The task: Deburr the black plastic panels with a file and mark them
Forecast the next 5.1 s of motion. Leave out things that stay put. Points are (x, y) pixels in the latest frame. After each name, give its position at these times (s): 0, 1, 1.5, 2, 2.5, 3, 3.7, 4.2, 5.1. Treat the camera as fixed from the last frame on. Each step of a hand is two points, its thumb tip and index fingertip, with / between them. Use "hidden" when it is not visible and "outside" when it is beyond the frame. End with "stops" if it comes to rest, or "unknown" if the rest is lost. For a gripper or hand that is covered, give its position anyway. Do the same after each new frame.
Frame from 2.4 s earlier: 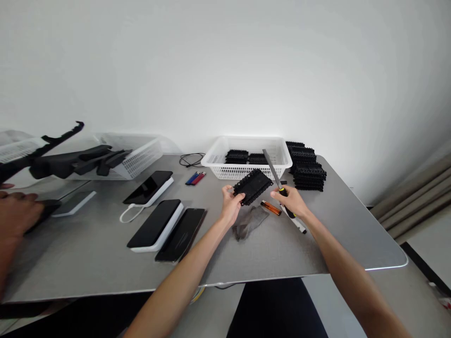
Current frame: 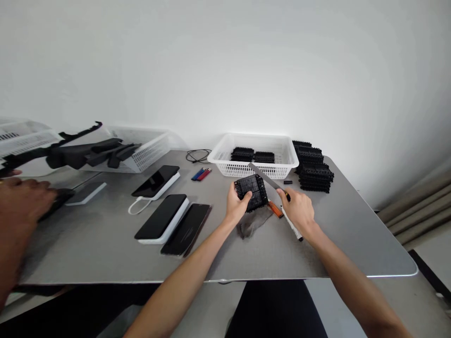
black plastic panel: (251, 192) (252, 194) (251, 192) (254, 192) (262, 194) (261, 193) stops
left hand: (252, 192)/(245, 184) (252, 192)/(245, 185) (250, 192)/(243, 184) (254, 191)/(247, 186) (256, 195)/(253, 189) (255, 193)/(251, 188) (253, 193)/(249, 187) stops
right hand: (278, 192)/(282, 199) (276, 194)/(282, 202) (281, 190)/(285, 198) (271, 197)/(279, 206) (283, 188)/(284, 188) (277, 192)/(287, 199) (279, 190)/(289, 197) stops

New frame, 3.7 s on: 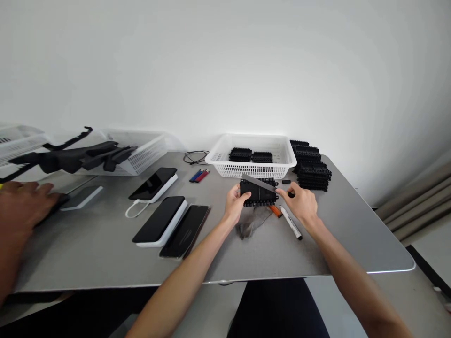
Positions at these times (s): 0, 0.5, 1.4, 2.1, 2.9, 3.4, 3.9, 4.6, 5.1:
metal file with black and yellow handle: (276, 190) (275, 188) (276, 189) (286, 183) (289, 181) (280, 176) (280, 179) (274, 191) (271, 194)
left hand: (252, 193)/(248, 187) (251, 193)/(247, 187) (251, 193)/(246, 187) (249, 191)/(244, 186) (248, 191)/(244, 186) (256, 192)/(250, 187) (260, 196)/(259, 191) (254, 192)/(249, 186) (253, 192)/(247, 186)
right hand: (278, 189)/(288, 196) (279, 188)/(288, 194) (279, 188)/(289, 195) (287, 183)/(296, 192) (291, 181)/(299, 191) (278, 192)/(284, 198) (280, 188)/(280, 195) (276, 192)/(284, 201) (273, 195)/(279, 204)

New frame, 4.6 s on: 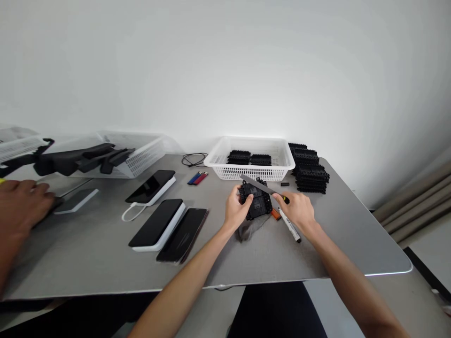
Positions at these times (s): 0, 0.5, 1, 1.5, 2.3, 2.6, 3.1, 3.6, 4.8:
black plastic panel: (255, 199) (254, 199) (253, 199) (251, 198) (249, 197) (251, 192) (260, 189) (256, 188) (259, 185)
metal file with black and yellow handle: (273, 193) (270, 197) (271, 195) (273, 193) (274, 192) (279, 189) (282, 178) (277, 184) (277, 197)
left hand: (253, 195)/(247, 188) (251, 195)/(246, 189) (250, 194)/(245, 189) (249, 194)/(242, 188) (247, 193)/(240, 188) (248, 190)/(239, 188) (247, 190)/(252, 187) (247, 191)/(244, 184) (251, 195)/(242, 174)
right hand: (275, 195)/(282, 203) (272, 197)/(277, 207) (272, 197)/(280, 206) (275, 195)/(282, 205) (276, 194)/(282, 203) (275, 193)/(276, 202) (277, 194)/(277, 190) (277, 195)/(277, 184) (275, 196)/(286, 209)

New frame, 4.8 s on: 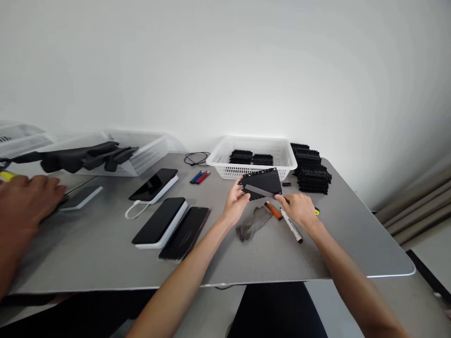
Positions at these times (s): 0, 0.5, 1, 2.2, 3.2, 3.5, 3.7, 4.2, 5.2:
black plastic panel: (261, 184) (260, 184) (260, 184) (248, 185) (260, 198) (257, 198) (252, 195) stops
metal file with black and yellow handle: (279, 197) (283, 198) (281, 197) (291, 194) (278, 197) (279, 197) (282, 194) (282, 200) (282, 199)
left hand: (253, 194)/(244, 174) (252, 194)/(244, 174) (253, 194)/(244, 175) (243, 187)/(233, 177) (260, 198)/(244, 184) (257, 198)/(247, 193) (248, 197)/(237, 192) (243, 201)/(240, 196) (242, 200)/(237, 194)
right hand: (277, 196)/(287, 209) (278, 195)/(289, 209) (279, 196)/(290, 209) (286, 192)/(297, 206) (276, 202)/(278, 210) (274, 203)/(271, 203) (277, 199)/(277, 195) (278, 198)/(294, 209) (278, 198)/(293, 208)

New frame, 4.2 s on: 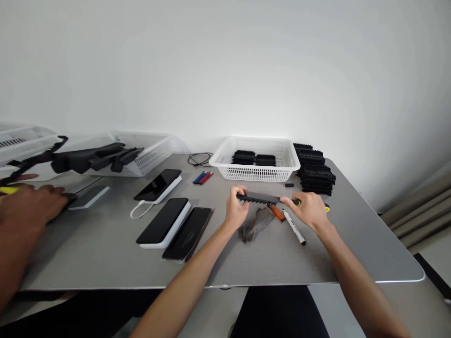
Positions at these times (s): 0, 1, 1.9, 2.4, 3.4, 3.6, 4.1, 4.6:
metal file with black and yellow handle: (285, 201) (285, 200) (288, 199) (289, 199) (291, 198) (290, 200) (289, 201) (296, 200)
left hand: (246, 201)/(242, 196) (245, 200)/(239, 195) (245, 199)/(240, 195) (249, 205)/(247, 205) (256, 197)/(250, 190) stops

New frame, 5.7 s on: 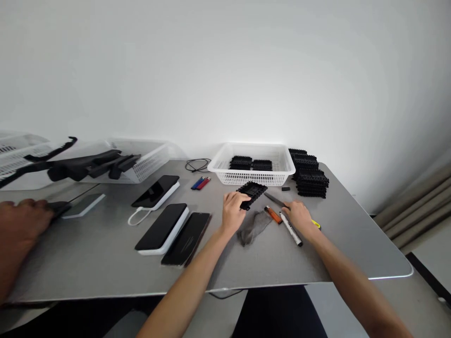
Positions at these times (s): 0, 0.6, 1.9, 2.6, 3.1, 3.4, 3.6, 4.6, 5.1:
black plastic panel: (250, 193) (255, 196) (244, 194) (245, 195) (248, 197) (247, 198) (246, 198) (240, 193) (236, 193)
thin gray cloth: (254, 228) (254, 228) (262, 227) (260, 187) (261, 178) (256, 183) (255, 183) (260, 184) (249, 189)
left hand: (239, 208)/(250, 202) (247, 201)/(248, 202) (233, 188)/(237, 186) (233, 188)/(242, 184) (230, 187)/(250, 185) (231, 188)/(251, 186) (231, 187)/(251, 186) (224, 184)/(245, 183) (222, 186)/(241, 182)
right hand: (285, 209)/(284, 209) (271, 193)/(270, 196) (255, 221)/(255, 223) (258, 185)/(260, 193) (264, 181)/(257, 170) (260, 190)/(251, 178) (261, 191)/(251, 176) (266, 192)/(256, 183) (258, 201)/(246, 185)

